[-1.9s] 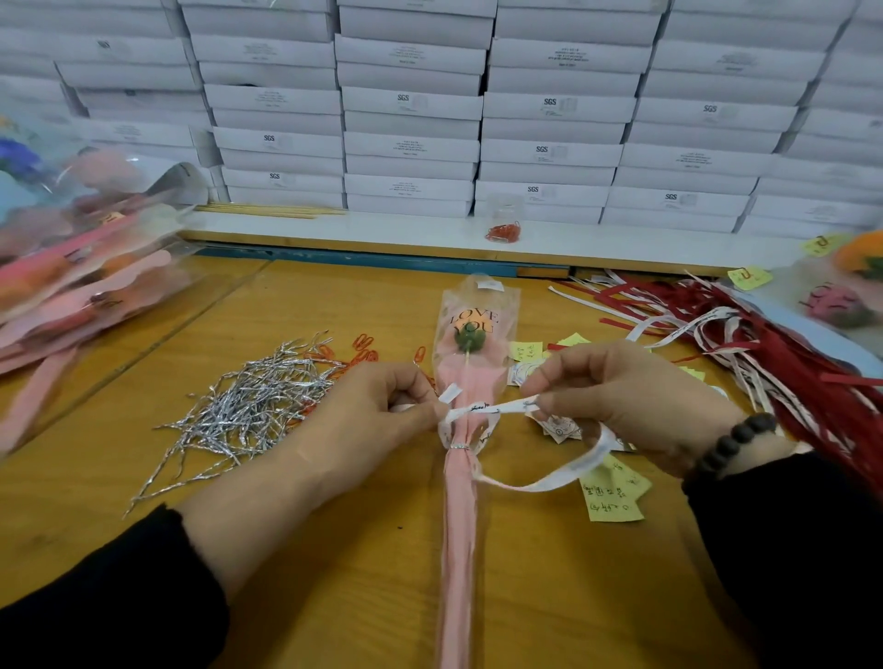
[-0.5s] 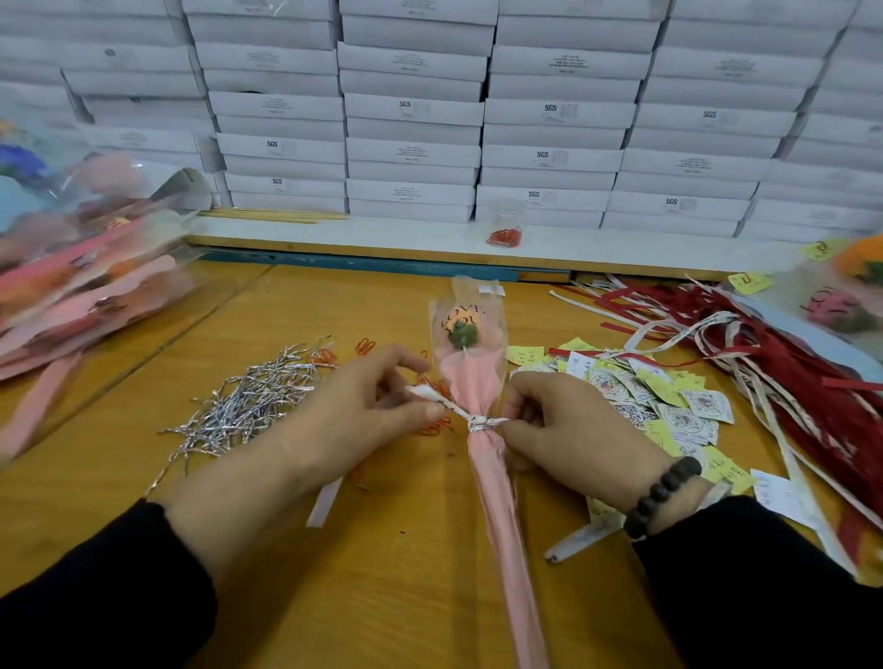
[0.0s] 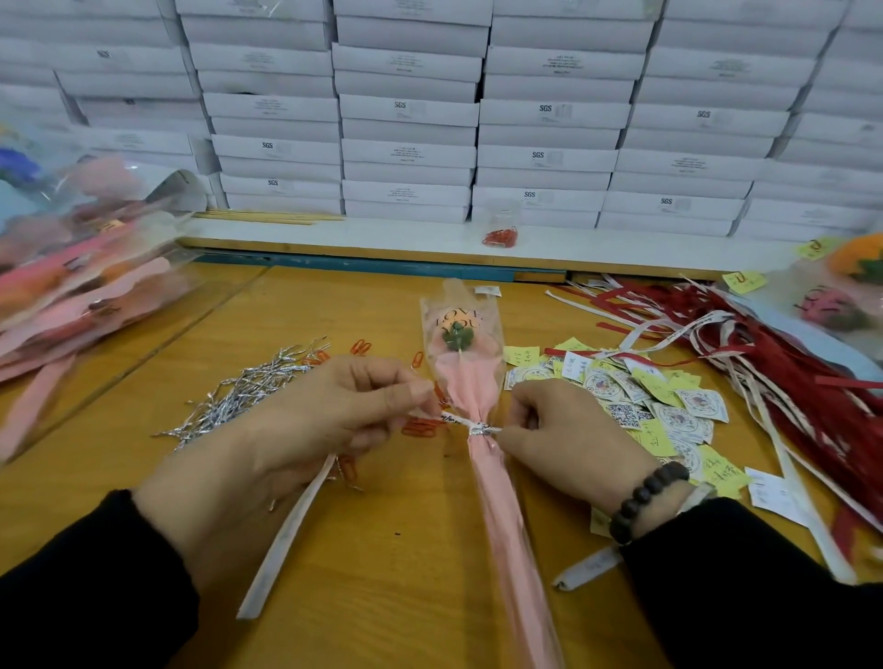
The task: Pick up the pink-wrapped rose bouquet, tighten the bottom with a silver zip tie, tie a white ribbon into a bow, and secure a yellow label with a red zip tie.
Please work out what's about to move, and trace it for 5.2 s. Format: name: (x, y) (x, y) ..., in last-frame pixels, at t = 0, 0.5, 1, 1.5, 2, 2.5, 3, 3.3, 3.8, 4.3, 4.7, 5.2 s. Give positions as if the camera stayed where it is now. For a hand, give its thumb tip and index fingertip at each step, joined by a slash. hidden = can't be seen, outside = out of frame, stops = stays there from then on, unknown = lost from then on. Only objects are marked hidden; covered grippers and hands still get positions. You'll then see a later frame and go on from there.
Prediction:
pink-wrapped rose bouquet: (470, 386) (445, 387) (438, 388) (441, 385) (444, 382) (456, 387) (462, 391) (459, 390) (426, 377) (428, 424) (314, 509) (271, 585)
white printed ribbon: (477, 428) (437, 430) (415, 426) (441, 419) (445, 428) (452, 426) (457, 430) (450, 426) (412, 433) (350, 508) (192, 572) hidden
left hand: (434, 398)/(441, 422) (405, 372)/(418, 370) (421, 362)/(406, 423) (459, 411)/(434, 441) (456, 429)/(463, 440) (437, 418)/(432, 422) (399, 410)/(392, 416) (388, 402)/(383, 405) (431, 418)/(417, 362) (382, 513)/(413, 425) (405, 413)/(388, 423) (417, 379)/(409, 411)
right hand: (497, 425)/(510, 434) (449, 461)/(467, 468) (478, 395)/(495, 437) (472, 417)/(423, 388) (456, 426)/(420, 399) (461, 412)/(460, 420) (495, 429)/(494, 443) (497, 432)/(497, 453) (446, 450)/(452, 460) (494, 348)/(481, 382) (379, 439)/(381, 416) (407, 437)/(407, 411)

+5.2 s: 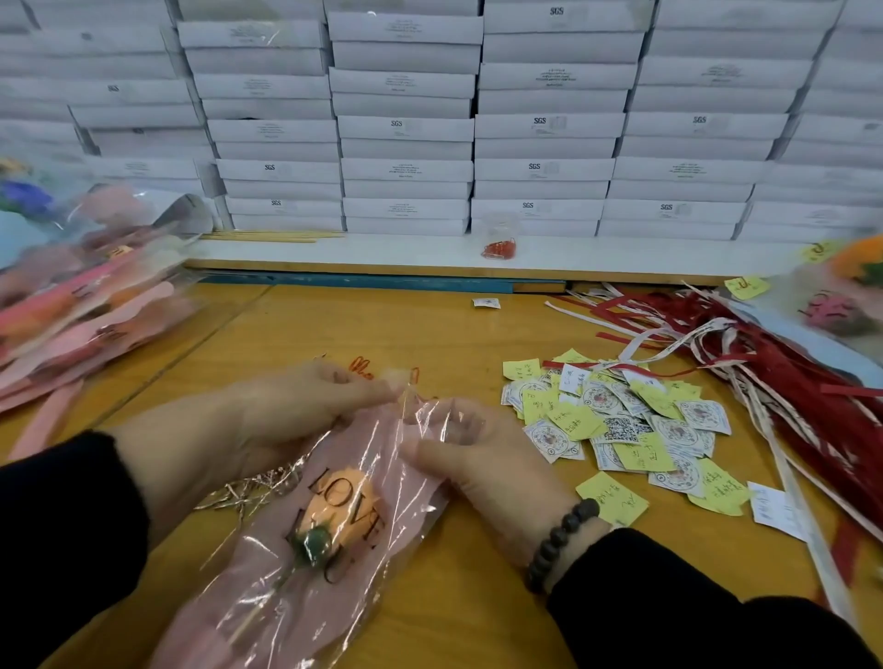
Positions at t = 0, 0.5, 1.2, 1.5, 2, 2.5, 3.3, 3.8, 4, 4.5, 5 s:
pink-wrapped rose bouquet: (262, 610) (285, 597) (300, 600) (301, 597) (304, 601) (308, 601) (311, 602) stops
yellow label with QR-code back: hidden hidden (565, 405) (550, 356) (468, 366) (442, 361) (470, 362) (431, 400) (438, 419) (439, 397) (432, 417)
left hand: (407, 399)/(402, 430) (394, 401)/(403, 406) (412, 404)/(412, 418) (411, 404)/(413, 417) (414, 401)/(416, 416) (416, 400)/(421, 412) (423, 402)/(426, 416) (434, 402)/(437, 413) (431, 380)/(432, 414) (423, 383)/(435, 407) (425, 397)/(431, 410)
right hand: (399, 457)/(400, 431) (531, 376)/(536, 376) (574, 394)/(580, 409) (549, 348)/(549, 359) (476, 376)/(468, 366) (456, 351)/(442, 355) (474, 331)/(441, 321) (416, 389)/(420, 353) (419, 402)/(422, 359) (441, 404)/(438, 385) (424, 376)/(413, 343)

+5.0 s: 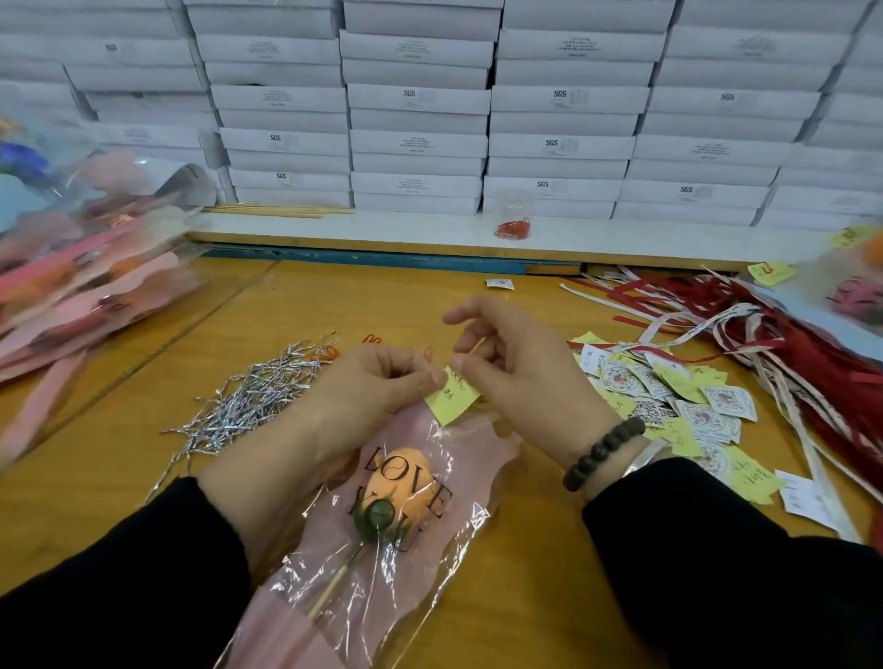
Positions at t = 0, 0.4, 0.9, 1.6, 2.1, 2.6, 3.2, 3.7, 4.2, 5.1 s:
pink-wrapped rose bouquet: (333, 585) (335, 584) (334, 585) (328, 581) (329, 579) (331, 580) (330, 582) (329, 586) (329, 587) (428, 517)
yellow label with QR-code back: (451, 396) (444, 395) (439, 395) (434, 389) (435, 388) (443, 392) (441, 391) (439, 394) (436, 395) (521, 344)
red paper clip: hidden hidden hidden hidden (493, 363) (455, 361) (455, 355) (451, 363) (448, 368) (529, 341)
left hand: (445, 375)/(449, 389) (444, 368)/(453, 389) (447, 366)/(455, 391) (437, 378)/(434, 393) (439, 376)/(436, 393) (448, 378)/(440, 397) (449, 377)/(445, 395) (444, 381)/(447, 395) (442, 377)/(437, 390) (462, 477)/(482, 454)
right hand: (445, 353)/(434, 319) (447, 370)/(451, 368) (446, 372)/(447, 379) (487, 384)/(471, 383) (492, 360)/(478, 348) (453, 354)/(451, 348) (452, 351)/(454, 348) (447, 354)/(453, 353) (446, 361)/(453, 359) (536, 328)/(529, 320)

